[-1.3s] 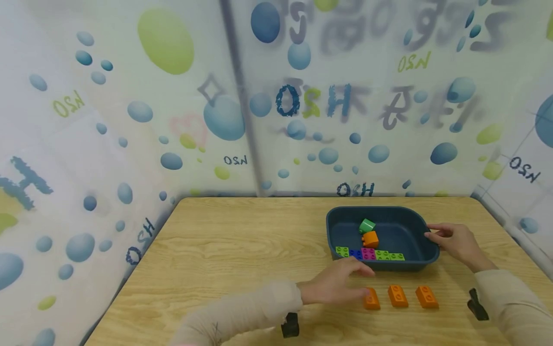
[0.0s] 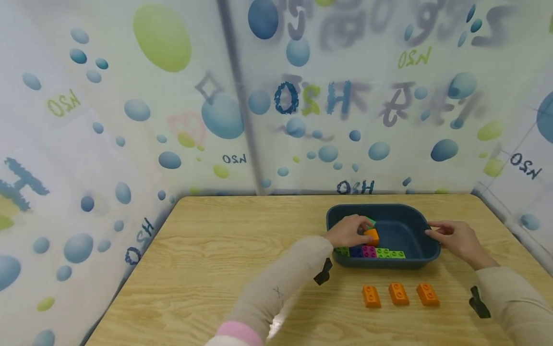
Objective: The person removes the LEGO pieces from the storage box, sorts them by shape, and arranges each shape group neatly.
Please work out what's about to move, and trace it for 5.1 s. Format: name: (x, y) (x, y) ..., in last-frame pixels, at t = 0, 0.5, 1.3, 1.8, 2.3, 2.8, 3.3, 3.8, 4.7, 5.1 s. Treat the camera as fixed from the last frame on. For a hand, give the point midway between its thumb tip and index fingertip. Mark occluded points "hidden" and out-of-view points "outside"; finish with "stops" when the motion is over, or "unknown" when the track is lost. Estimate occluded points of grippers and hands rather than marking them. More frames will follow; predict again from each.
orange curved LEGO brick: (372, 236) (372, 237) (372, 237) (371, 237) (365, 234) (365, 235) (364, 231) (360, 233) (352, 258) (344, 276)
left hand: (370, 233) (371, 234) (371, 237) (371, 237) (365, 236) (364, 237) (363, 233) (357, 235) (352, 261) (346, 278)

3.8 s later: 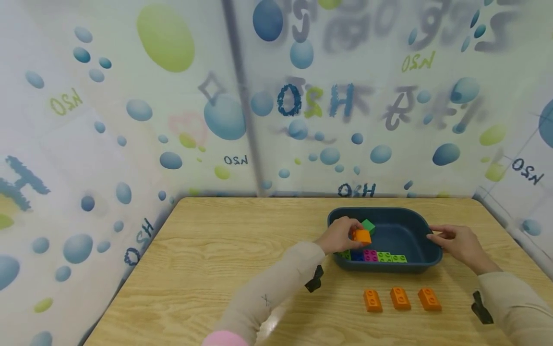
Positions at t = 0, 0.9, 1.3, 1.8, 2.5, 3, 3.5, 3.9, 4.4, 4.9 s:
orange curved LEGO brick: (362, 236) (354, 261) (346, 279) (345, 295) stops
left hand: (359, 238) (354, 264) (348, 281) (346, 297) (350, 301) (344, 299) (341, 299) stops

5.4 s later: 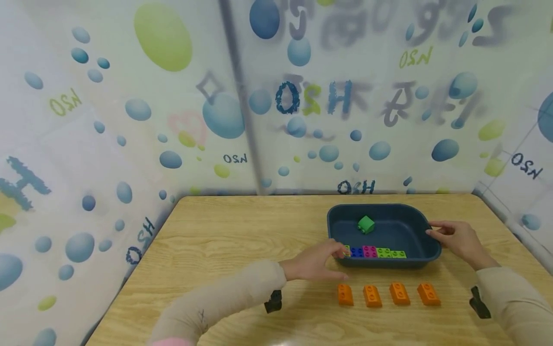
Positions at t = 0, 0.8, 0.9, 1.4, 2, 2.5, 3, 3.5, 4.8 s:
green curved LEGO brick: (365, 224) (365, 224) (365, 224) (368, 225) (368, 224) (367, 226) (365, 232) (365, 232) (351, 246)
left hand: (345, 267) (362, 227) (363, 225) (368, 226) (368, 224) (367, 228) (363, 232) (362, 233) (350, 248)

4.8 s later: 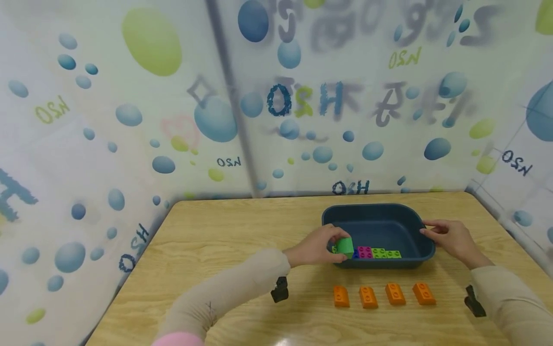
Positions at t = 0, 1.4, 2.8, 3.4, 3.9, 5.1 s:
green curved LEGO brick: (345, 247) (311, 288) (310, 293) (309, 294) (311, 298) (311, 298)
left hand: (344, 249) (310, 290) (310, 298) (310, 299) (313, 291) (383, 244)

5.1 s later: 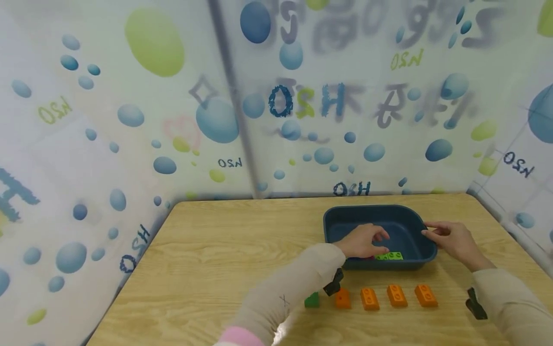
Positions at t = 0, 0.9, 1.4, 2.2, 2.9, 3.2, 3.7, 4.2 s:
lime square LEGO brick: (395, 256) (395, 256) (393, 255) (392, 254) (393, 247) (389, 241) (395, 246) (416, 279)
left hand: (385, 246) (391, 255) (391, 256) (391, 255) (392, 248) (389, 242) (395, 247) (417, 282)

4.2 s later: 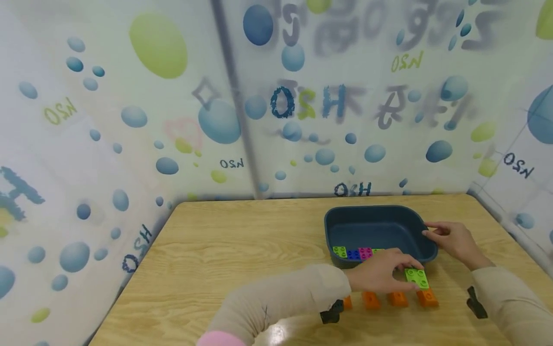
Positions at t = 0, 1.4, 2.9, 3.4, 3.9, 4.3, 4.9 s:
lime square LEGO brick: (416, 279) (449, 340) (447, 333) stops
left hand: (418, 282) (448, 340) (443, 334) (444, 334) (444, 333) (441, 335) (401, 264)

